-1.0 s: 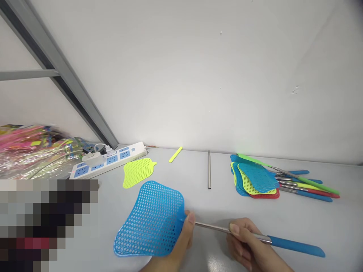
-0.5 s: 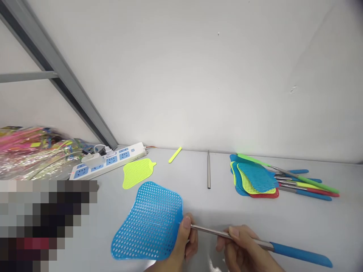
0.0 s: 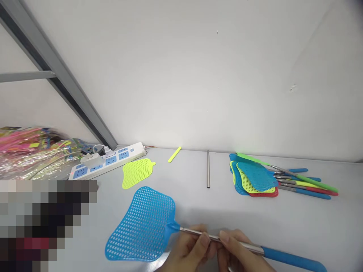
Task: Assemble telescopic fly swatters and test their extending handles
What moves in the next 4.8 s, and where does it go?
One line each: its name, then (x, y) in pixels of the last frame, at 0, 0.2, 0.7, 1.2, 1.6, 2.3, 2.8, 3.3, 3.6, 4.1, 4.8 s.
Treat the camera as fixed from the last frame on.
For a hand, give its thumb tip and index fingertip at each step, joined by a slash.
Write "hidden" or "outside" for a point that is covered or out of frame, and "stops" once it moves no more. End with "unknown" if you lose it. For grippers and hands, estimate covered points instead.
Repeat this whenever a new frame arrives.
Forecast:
blue telescopic fly swatter: (209, 236) (208, 243) (207, 241) (203, 227) (202, 221) (202, 215) (204, 210) (202, 209) (180, 225) (174, 231) (171, 217)
left hand: (207, 234)/(206, 260) (204, 224)/(202, 261) (205, 226)/(197, 246) (192, 213)/(180, 234) (188, 206)/(174, 227) (185, 201)/(171, 225) (182, 198)/(167, 219) (181, 194)/(170, 218) (200, 213)/(190, 241) (208, 226)/(203, 255) (199, 211)/(188, 230)
right hand: (222, 235)/(213, 250) (220, 235)/(215, 254) (222, 230)/(229, 262) (230, 221)/(240, 249) (234, 216)/(245, 244) (237, 213)/(248, 237) (240, 210)/(253, 233) (241, 207)/(253, 232) (224, 224)/(232, 252) (220, 229)/(223, 259) (223, 214)/(239, 241)

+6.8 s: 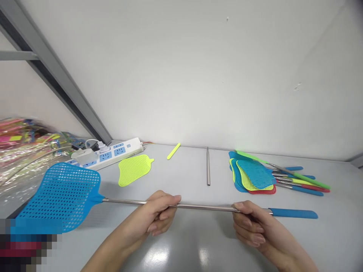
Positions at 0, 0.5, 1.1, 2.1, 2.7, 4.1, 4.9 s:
blue telescopic fly swatter: (150, 203) (163, 202) (176, 196) (147, 218) (135, 218) (139, 207) (140, 208)
left hand: (180, 197)/(160, 218) (174, 194)/(152, 213) (173, 186)/(155, 206) (205, 209)/(207, 246) (202, 211)/(197, 238) (186, 201)/(171, 221) (185, 201)/(170, 225)
right hand: (235, 204)/(254, 225) (239, 203)/(257, 224) (233, 201)/(245, 222) (213, 214)/(216, 247) (210, 214)/(218, 241) (229, 207)/(241, 228) (229, 205)/(238, 233)

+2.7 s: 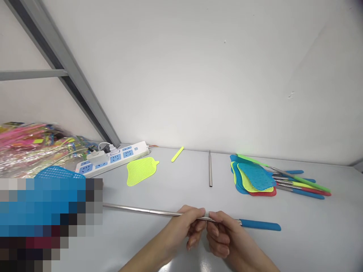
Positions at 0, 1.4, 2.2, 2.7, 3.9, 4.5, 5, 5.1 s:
blue telescopic fly swatter: (145, 211) (149, 201) (149, 202) (142, 206) (150, 212) (151, 202) (149, 200) (149, 200)
left hand: (204, 207)/(200, 231) (189, 197)/(176, 214) (189, 197)/(175, 218) (204, 204)/(194, 231) (205, 210)/(192, 227) (194, 203)/(177, 218) (186, 199)/(168, 214) (186, 198)/(167, 214)
right hand: (211, 211)/(219, 235) (229, 204)/(240, 223) (230, 203)/(237, 228) (222, 205)/(225, 230) (228, 205)/(243, 232) (230, 204)/(247, 225) (233, 202)/(251, 223) (233, 202)/(251, 222)

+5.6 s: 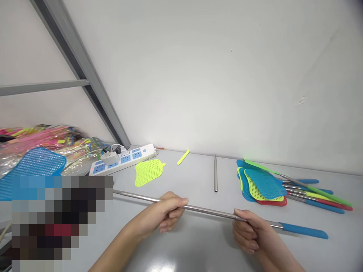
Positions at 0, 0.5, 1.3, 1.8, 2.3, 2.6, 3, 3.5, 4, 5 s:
blue telescopic fly swatter: (154, 199) (148, 201) (150, 199) (144, 211) (140, 214) (142, 211) (143, 205) (143, 205) (141, 202) (138, 202)
left hand: (188, 199)/(170, 216) (184, 193)/(171, 225) (194, 196)/(180, 222) (218, 215)/(205, 244) (214, 209)/(202, 247) (213, 212)/(195, 236) (198, 203)/(179, 225) (189, 201)/(169, 221) (183, 200)/(162, 217) (181, 199)/(166, 222)
right hand: (236, 208)/(253, 232) (233, 204)/(249, 230) (241, 205)/(250, 235) (227, 214)/(231, 249) (226, 215)/(233, 246) (230, 215)/(243, 241) (238, 210)/(256, 234) (247, 207)/(266, 228) (249, 207)/(270, 228) (255, 194)/(264, 219)

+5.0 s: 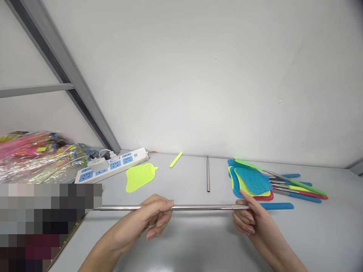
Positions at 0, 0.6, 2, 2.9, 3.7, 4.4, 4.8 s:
blue telescopic fly swatter: (128, 208) (145, 221) (195, 197) (215, 212) (236, 218) (241, 222) (244, 224)
left hand: (173, 201)/(158, 225) (198, 218)/(186, 246) (178, 191)/(188, 196) (185, 198)/(201, 203) (173, 190)/(179, 205) (187, 203)/(194, 229) (189, 207)/(202, 238)
right hand: (243, 191)/(251, 214) (209, 225)/(211, 258) (259, 200)/(252, 220) (225, 208)/(215, 210) (224, 201)/(216, 211) (224, 204)/(218, 242) (227, 204)/(220, 250)

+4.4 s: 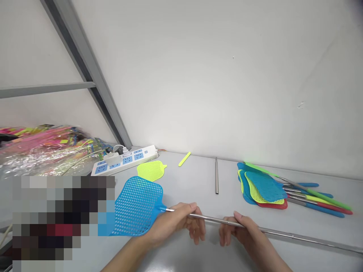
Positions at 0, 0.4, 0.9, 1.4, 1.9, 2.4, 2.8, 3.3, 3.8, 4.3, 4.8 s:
blue telescopic fly swatter: (255, 228) (258, 230) (257, 232) (258, 233) (257, 237) (260, 241) (261, 244) (261, 249) (264, 252) (261, 240) (265, 239)
left hand: (198, 202)/(204, 229) (200, 206)/(213, 239) (201, 207)/(215, 242) (202, 210)/(215, 243) (201, 213)/(205, 244) (204, 219)/(209, 250) (206, 220)/(206, 248) (208, 223)/(203, 251) (211, 225)/(203, 257) (204, 207)/(205, 232) (171, 189)/(178, 187)
right hand: (236, 207)/(229, 246) (239, 207)/(232, 254) (235, 210)/(227, 257) (235, 211)/(225, 258) (230, 213)/(223, 261) (230, 215)/(219, 266) (226, 217)/(218, 268) (222, 221)/outside (221, 221)/outside (220, 214)/(222, 251) (225, 207)/(228, 238)

